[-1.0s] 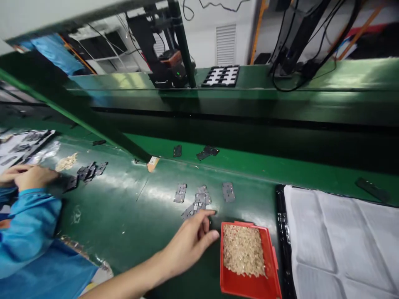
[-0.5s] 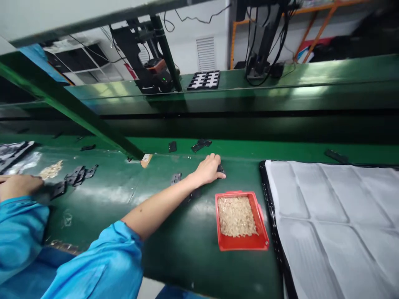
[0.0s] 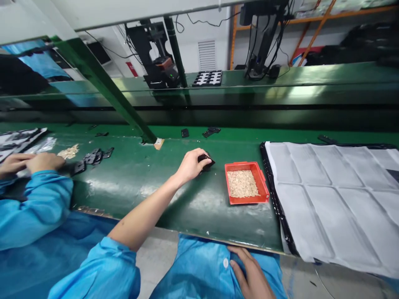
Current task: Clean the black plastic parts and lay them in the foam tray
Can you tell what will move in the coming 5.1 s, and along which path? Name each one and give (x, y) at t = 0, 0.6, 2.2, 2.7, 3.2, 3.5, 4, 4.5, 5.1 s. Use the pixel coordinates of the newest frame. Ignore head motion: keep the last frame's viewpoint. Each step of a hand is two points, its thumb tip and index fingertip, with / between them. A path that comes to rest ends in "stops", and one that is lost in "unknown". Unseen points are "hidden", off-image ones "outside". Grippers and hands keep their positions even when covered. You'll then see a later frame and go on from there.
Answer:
black plastic plate with cutouts: (206, 161) (222, 220) (262, 223) (222, 209) (218, 207) (221, 209) (223, 208) (239, 207) (248, 213)
left hand: (208, 159)/(208, 160) (212, 222)/(225, 210) (256, 211)/(250, 231) (214, 200)/(215, 215) (211, 199)/(211, 213) (213, 202)/(213, 215) (211, 206)/(213, 217) (206, 193)/(212, 192) (211, 192)/(212, 199)
right hand: (231, 257)/(226, 249) (233, 225)/(228, 227) (270, 229)/(255, 233) (229, 211)/(226, 223) (224, 209)/(221, 222) (226, 211)/(224, 223) (233, 211)/(229, 222) (247, 211)/(239, 216) (256, 215)/(249, 219)

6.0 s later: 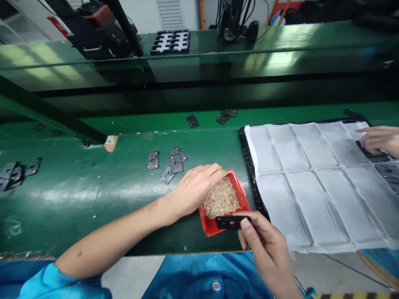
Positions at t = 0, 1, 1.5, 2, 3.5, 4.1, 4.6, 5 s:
black plastic plate with cutouts: (233, 223) (226, 220) (227, 221) (227, 220) (209, 219) (213, 224) (206, 229) (202, 234)
red bin of small beige pieces: (224, 203) (216, 201) stops
left hand: (218, 179)/(227, 177) (219, 221)/(223, 222) (220, 225)/(229, 220) (218, 223)/(220, 225) (196, 223)/(202, 233) (199, 231)/(208, 233) (190, 218)/(197, 235) (188, 215)/(190, 236)
right hand: (243, 220)/(233, 221) (232, 216)/(221, 218) (232, 218)/(223, 223) (234, 222)/(221, 220) (219, 213)/(219, 220) (223, 215)/(226, 224) (219, 226)/(224, 230) (212, 237)/(213, 239)

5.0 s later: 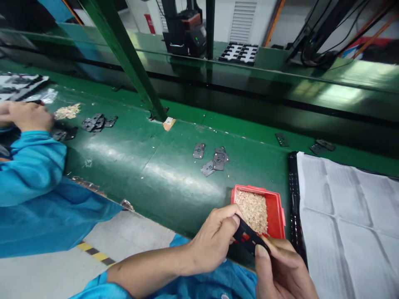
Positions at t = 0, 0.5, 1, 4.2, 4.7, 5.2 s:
black plastic plate with cutouts: (250, 238) (242, 229) (232, 226) (196, 188) stops
black plastic plate with cutouts: (208, 169) (208, 169) (208, 169) hidden hidden (288, 229)
left hand: (239, 214)/(237, 234) (230, 210)/(227, 229) (221, 206)/(216, 227) unknown
right hand: (258, 245)/(261, 248) (251, 233)/(252, 233) (242, 221)/(243, 231) unknown

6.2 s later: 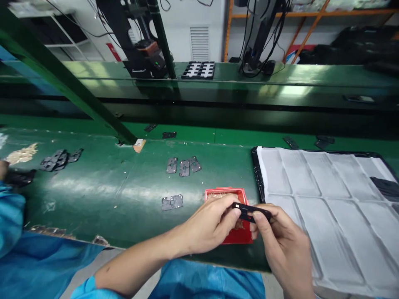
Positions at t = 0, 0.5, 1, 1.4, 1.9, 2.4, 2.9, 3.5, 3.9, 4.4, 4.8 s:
black plastic plate with cutouts: (251, 213) (248, 218) (249, 217) (246, 218) (246, 218) (245, 210) (243, 213) (240, 216) (239, 218) (237, 221) (234, 222)
left hand: (239, 211)/(238, 223) (236, 207)/(232, 223) (235, 206)/(231, 221) (233, 206)/(229, 221) (232, 211)/(229, 221) (235, 210)/(234, 219) (239, 209)/(239, 219) (228, 208)/(225, 221) (229, 211)/(225, 226) (226, 208)/(221, 226) (223, 206)/(219, 225)
right hand: (256, 212)/(251, 215) (251, 222)/(246, 222) (250, 220)/(245, 218) (248, 224)/(243, 221) (248, 221)/(244, 221) (250, 211)/(242, 209) (254, 211)/(244, 209) (250, 213)/(243, 211) (249, 215)/(240, 213) (246, 223)/(238, 218) (243, 228)/(234, 219)

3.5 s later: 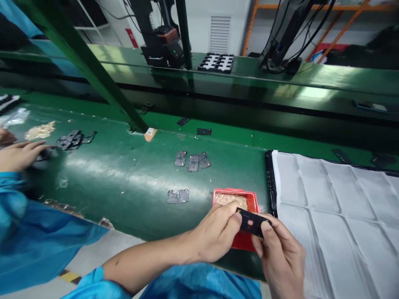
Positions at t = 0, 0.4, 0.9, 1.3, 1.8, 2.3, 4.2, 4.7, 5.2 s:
black plastic plate with cutouts: (253, 223) (253, 226) (251, 230) (248, 231) (248, 228) (261, 220) (189, 199) (180, 191) (180, 191)
left hand: (241, 213)/(236, 227) (242, 216)/(236, 232) (239, 213)/(232, 231) (235, 211)/(230, 230) (236, 213)/(231, 231) (237, 223)/(248, 221) (181, 206)/(177, 197) (184, 180)/(183, 173) (196, 162)/(198, 157)
right hand: (264, 222)/(255, 218) (263, 225)/(253, 220) (259, 232)/(250, 226) (256, 238)/(247, 227) (259, 225)/(249, 218) (274, 220)/(260, 214) (245, 241)/(233, 238) unknown

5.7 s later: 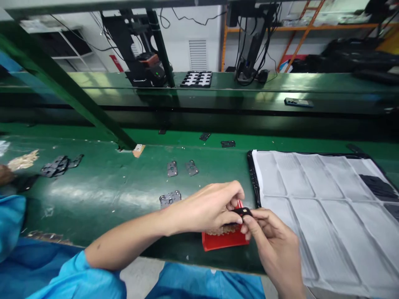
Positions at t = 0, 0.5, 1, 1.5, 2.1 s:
black plastic plate with cutouts: (240, 213) (242, 219) (242, 224) stops
left hand: (242, 220)/(242, 208) (233, 213)/(232, 228) (225, 211)/(224, 228) stops
right hand: (246, 215)/(244, 217) (243, 222)/(240, 232) (240, 229)/(240, 241) (238, 229)/(237, 243) (241, 227)/(240, 239)

